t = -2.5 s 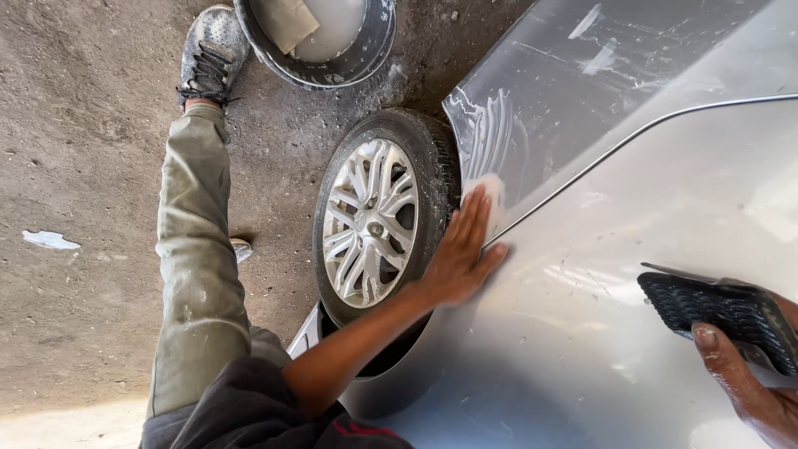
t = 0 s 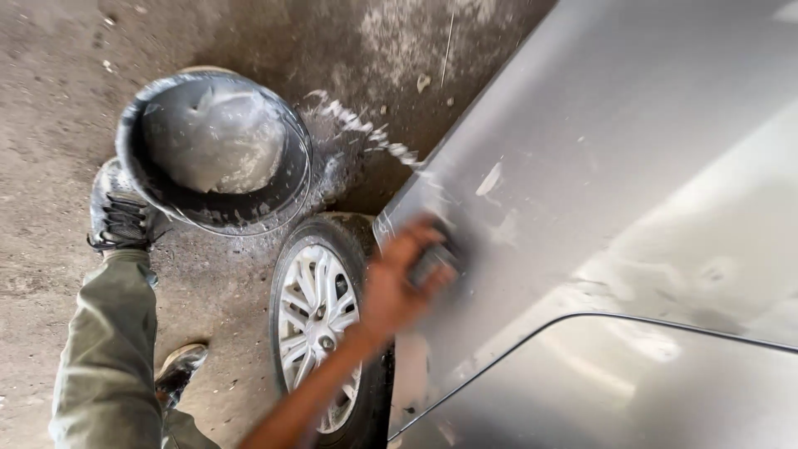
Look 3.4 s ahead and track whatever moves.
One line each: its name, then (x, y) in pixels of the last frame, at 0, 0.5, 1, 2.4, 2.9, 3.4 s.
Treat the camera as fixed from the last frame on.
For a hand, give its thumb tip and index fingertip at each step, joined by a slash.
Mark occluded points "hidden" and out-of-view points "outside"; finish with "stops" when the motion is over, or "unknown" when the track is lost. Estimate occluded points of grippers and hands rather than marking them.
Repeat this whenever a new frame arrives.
black sanding block with sandpaper: (433, 253) (498, 249) (503, 266) (489, 260) (478, 253) (489, 212)
left hand: (450, 272)/(436, 237) (513, 287)/(504, 247) (516, 279)/(505, 239) (505, 269)/(490, 231) (496, 257)/(475, 232) (506, 232)/(484, 212)

